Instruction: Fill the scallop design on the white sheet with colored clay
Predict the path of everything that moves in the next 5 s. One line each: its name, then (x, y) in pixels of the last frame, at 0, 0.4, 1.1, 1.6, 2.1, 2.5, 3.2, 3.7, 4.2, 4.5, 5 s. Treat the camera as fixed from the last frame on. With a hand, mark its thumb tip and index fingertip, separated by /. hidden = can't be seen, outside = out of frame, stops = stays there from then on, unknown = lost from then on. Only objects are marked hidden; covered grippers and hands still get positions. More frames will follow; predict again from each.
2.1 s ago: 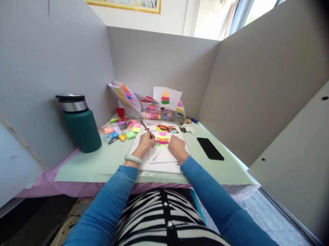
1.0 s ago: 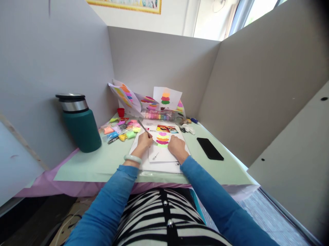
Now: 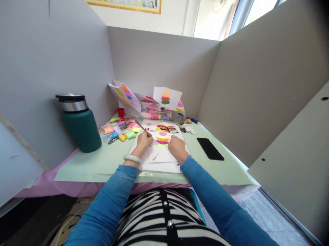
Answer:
metal clay sculpting tool: (145, 131) (146, 132) (144, 131) (148, 131) (148, 131) (144, 131) (145, 131) (154, 126) (176, 130) (179, 130) (176, 134)
left hand: (150, 139)/(151, 137) (150, 140)/(151, 138) (149, 139)/(150, 137) (154, 139)/(155, 138) (153, 140)/(154, 138) (148, 139)/(149, 136) (149, 139)/(150, 137) (157, 133)/(159, 136) (161, 137)/(161, 141) (153, 138)/(156, 138) (150, 142)/(153, 141)
right hand: (173, 143)/(173, 140) (173, 143)/(173, 140) (173, 143)/(173, 140) (172, 143)/(173, 140) (173, 143)/(172, 140) (173, 143)/(173, 140) (173, 143)/(173, 140) (166, 135)/(164, 134) (167, 132)/(164, 133) (170, 133)/(168, 135) (170, 137)/(169, 139)

